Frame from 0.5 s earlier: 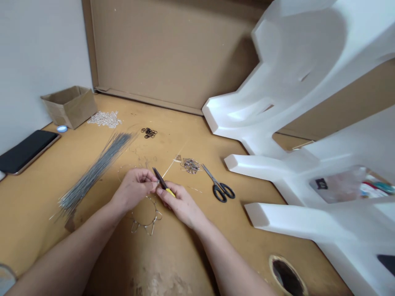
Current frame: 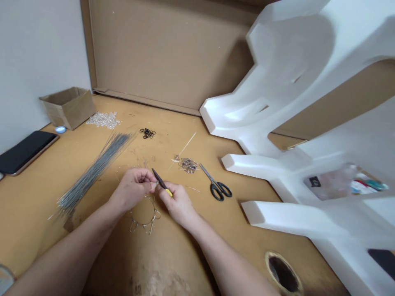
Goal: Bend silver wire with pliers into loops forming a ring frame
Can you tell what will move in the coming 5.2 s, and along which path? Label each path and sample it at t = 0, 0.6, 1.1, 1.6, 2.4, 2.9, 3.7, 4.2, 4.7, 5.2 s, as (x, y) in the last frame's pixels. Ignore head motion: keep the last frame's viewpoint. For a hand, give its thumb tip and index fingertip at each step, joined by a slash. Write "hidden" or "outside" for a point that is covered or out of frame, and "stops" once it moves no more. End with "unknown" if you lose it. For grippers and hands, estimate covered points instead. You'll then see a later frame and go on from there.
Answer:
yellow-handled pliers: (162, 183) (161, 181) (163, 180) (163, 180) (163, 180) (163, 179) (169, 178) (156, 197) (153, 201) (175, 187)
thin silver wire: (174, 160) (173, 161) (180, 158) (181, 165) (181, 163) (172, 170) (161, 182) (160, 161) (155, 163) (142, 157)
left hand: (155, 185)/(155, 185) (156, 182)/(155, 182) (153, 178)/(157, 181) (152, 180)/(158, 182) (151, 179)/(157, 183) (154, 179)/(157, 183) (159, 183)/(156, 182) (151, 171)/(145, 171) (158, 176)/(152, 176) (147, 164)/(142, 164)
right hand: (157, 186)/(155, 197) (156, 185)/(151, 195) (159, 185)/(163, 194) (161, 185)/(162, 193) (161, 184)/(166, 196) (161, 183)/(164, 199) (167, 181)/(168, 186) (158, 200)/(159, 209) (155, 207)/(157, 214) (178, 193)/(179, 191)

